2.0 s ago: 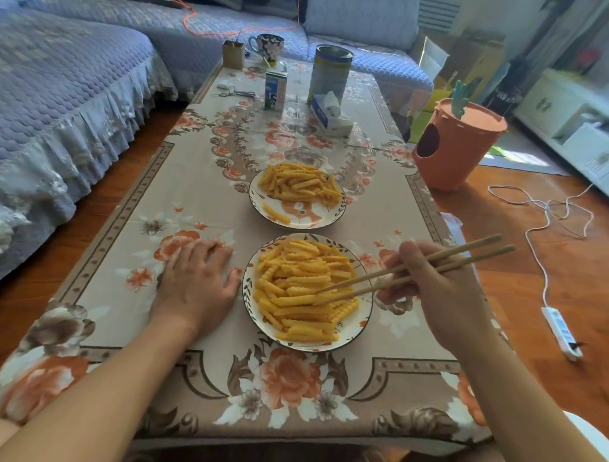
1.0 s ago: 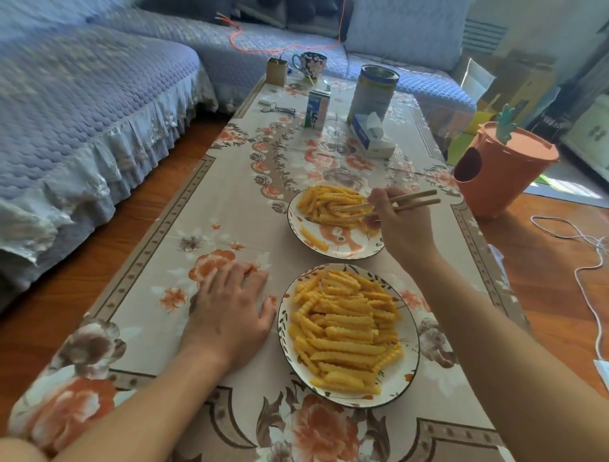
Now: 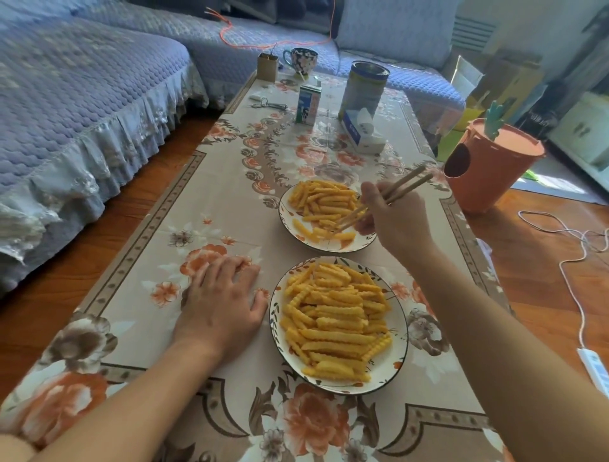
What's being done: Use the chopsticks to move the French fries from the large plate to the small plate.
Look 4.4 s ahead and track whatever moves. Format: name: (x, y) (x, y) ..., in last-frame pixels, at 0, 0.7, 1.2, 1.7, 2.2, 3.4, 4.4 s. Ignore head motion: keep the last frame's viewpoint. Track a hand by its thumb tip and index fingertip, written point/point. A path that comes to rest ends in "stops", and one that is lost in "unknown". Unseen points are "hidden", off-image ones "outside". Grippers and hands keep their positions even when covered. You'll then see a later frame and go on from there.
pair of wooden chopsticks: (383, 200) (452, 228) (439, 263) (386, 208) (414, 214) (451, 271) (397, 212)
long crinkle-cut French fry: (330, 235) (343, 297) (339, 328) stops
crinkle-cut French fry: (304, 231) (304, 231) (304, 231) (304, 231) (321, 249) hidden hidden
right hand: (369, 183)/(362, 201) (436, 192)/(420, 233) (410, 232)/(404, 262) (372, 187)/(363, 205) (411, 184)/(392, 214) (441, 233)/(423, 266) (387, 188)/(378, 207)

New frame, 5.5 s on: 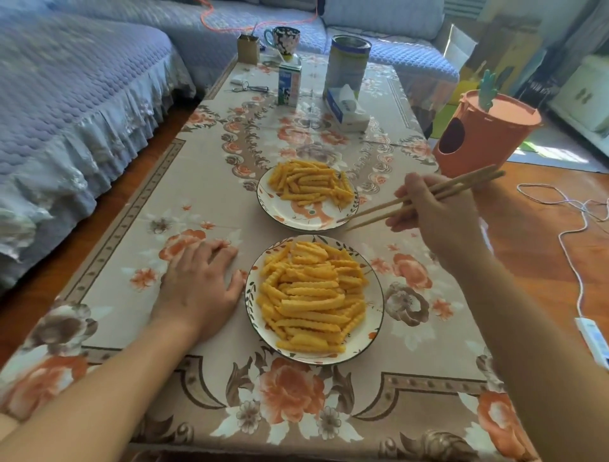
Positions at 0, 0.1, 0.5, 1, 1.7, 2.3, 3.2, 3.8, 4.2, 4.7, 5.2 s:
pair of wooden chopsticks: (422, 198) (389, 190) (363, 179) (365, 180) (464, 232) (468, 212) (458, 224) (483, 239) (386, 188) (408, 189) (452, 251)
crinkle-cut French fry: hidden hidden hidden (320, 204) (361, 287) (354, 298) (354, 298) (354, 298) (354, 298) (354, 298) hidden
crinkle-cut French fry: (300, 197) (300, 197) (300, 197) (300, 197) (300, 197) (300, 197) (343, 264) hidden hidden hidden hidden
short crinkle-cut French fry: hidden hidden hidden hidden hidden hidden (311, 202) (311, 202) (311, 202) (325, 216) (359, 285)
right hand: (410, 174)/(397, 195) (377, 169)/(367, 187) (355, 157)/(348, 176) (359, 159)/(355, 177) (454, 193)/(440, 229) (454, 178)/(433, 202) (454, 188)/(427, 223) (484, 203)/(455, 232) (372, 170)/(362, 182) (402, 162)/(385, 189) (446, 217)/(424, 245)

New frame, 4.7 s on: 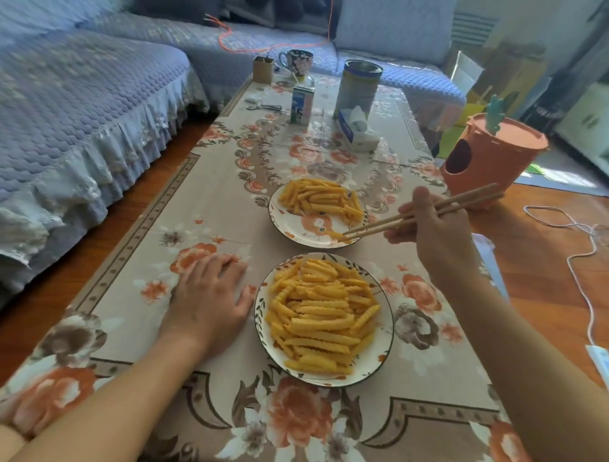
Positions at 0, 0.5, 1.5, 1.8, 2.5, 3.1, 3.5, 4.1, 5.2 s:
pair of wooden chopsticks: (422, 213) (467, 278) (457, 270) (470, 243) (445, 203) (473, 267) (423, 207) (401, 193) (414, 201)
short crinkle-cut French fry: (338, 236) (371, 308) (364, 307) (364, 305) (364, 305) hidden hidden hidden hidden
short crinkle-cut French fry: hidden hidden hidden hidden (358, 225) (361, 307) stops
right hand: (417, 186)/(399, 212) (462, 243)/(439, 270) (452, 233)/(434, 265) (464, 213)/(443, 234) (435, 175)/(417, 200) (465, 234)/(447, 257) (410, 185)/(398, 202) (394, 168)/(381, 193) (402, 179)/(392, 194)

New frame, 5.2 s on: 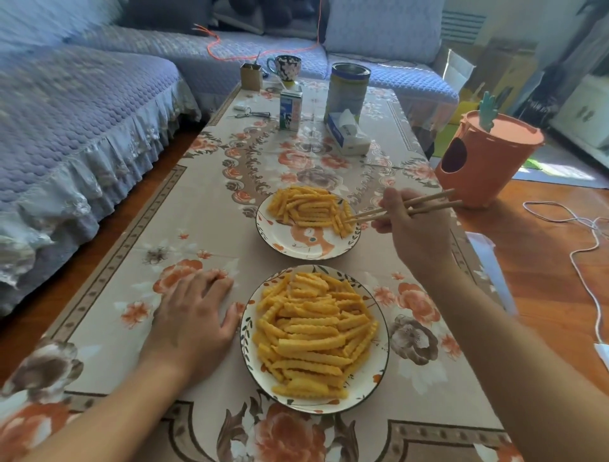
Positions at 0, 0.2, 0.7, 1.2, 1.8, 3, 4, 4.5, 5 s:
pair of wooden chopsticks: (402, 209) (386, 204) (468, 239) (468, 260) (374, 219) (430, 253) (366, 200) (411, 189) (429, 208)
small French fry piece: hidden (342, 221) (358, 272) (366, 301) hidden hidden hidden hidden hidden
crinkle-cut French fry: hidden hidden hidden (321, 227) (316, 224) (325, 302) hidden hidden hidden
right hand: (390, 186)/(380, 201) (372, 183)/(365, 201) (457, 209)/(436, 235) (460, 230)/(441, 255) (372, 192)/(360, 212) (428, 217)/(405, 250) (363, 172)/(352, 204) (414, 155)/(390, 190) (423, 173)/(404, 208)

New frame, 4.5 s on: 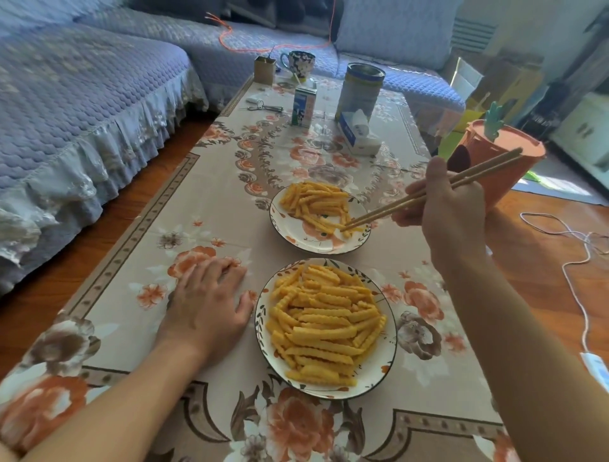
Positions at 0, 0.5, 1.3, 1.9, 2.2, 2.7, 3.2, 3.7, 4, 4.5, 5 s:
pair of wooden chopsticks: (431, 191) (448, 209) (392, 204) (411, 214) (431, 206) (401, 209) (455, 273) (459, 258) (381, 214) (382, 206) (389, 215)
crinkle-cut French fry: (354, 228) (353, 225) (347, 236) (343, 237) (343, 237) (342, 241) (341, 296) hidden hidden hidden hidden
crinkle-cut French fry: (344, 223) (344, 223) (344, 237) (344, 270) stops
crinkle-cut French fry: hidden hidden hidden hidden hidden hidden (323, 225) (323, 225) (323, 225) (325, 233) (329, 236)
right hand: (437, 158)/(410, 190) (444, 175)/(423, 208) (387, 179)/(375, 206) (398, 187)/(390, 219) (427, 176)/(410, 205) (401, 181)/(388, 208) (461, 237)/(432, 268) (460, 229)/(435, 247) (374, 194)/(364, 206) (374, 185)/(364, 201) (378, 193)/(368, 210)

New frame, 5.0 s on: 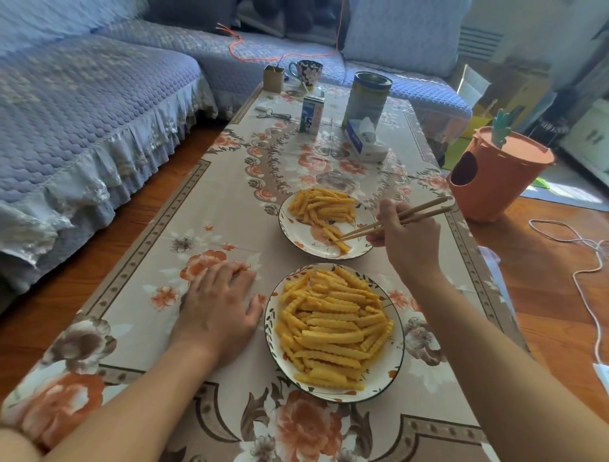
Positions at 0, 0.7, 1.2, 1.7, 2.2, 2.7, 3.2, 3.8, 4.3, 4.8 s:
pair of wooden chopsticks: (396, 221) (458, 279) (415, 229) (413, 229) (462, 249) (473, 254) (382, 200) (437, 215) (453, 284) (447, 236)
crinkle-cut French fry: (337, 241) (345, 313) hidden hidden hidden hidden hidden hidden hidden hidden
crinkle-cut French fry: hidden (335, 230) (335, 230) (338, 252) (349, 284) hidden hidden hidden hidden hidden
thin French fry: hidden hidden hidden hidden hidden hidden (333, 210) (350, 235) (346, 327) hidden
right hand: (385, 200)/(375, 216) (451, 246)/(430, 273) (410, 209)/(396, 221) (409, 204)/(394, 226) (458, 215)/(427, 246) (468, 224)/(442, 241) (376, 183)/(369, 195) (434, 191)/(415, 214) (445, 249)/(424, 279) (442, 214)/(423, 230)

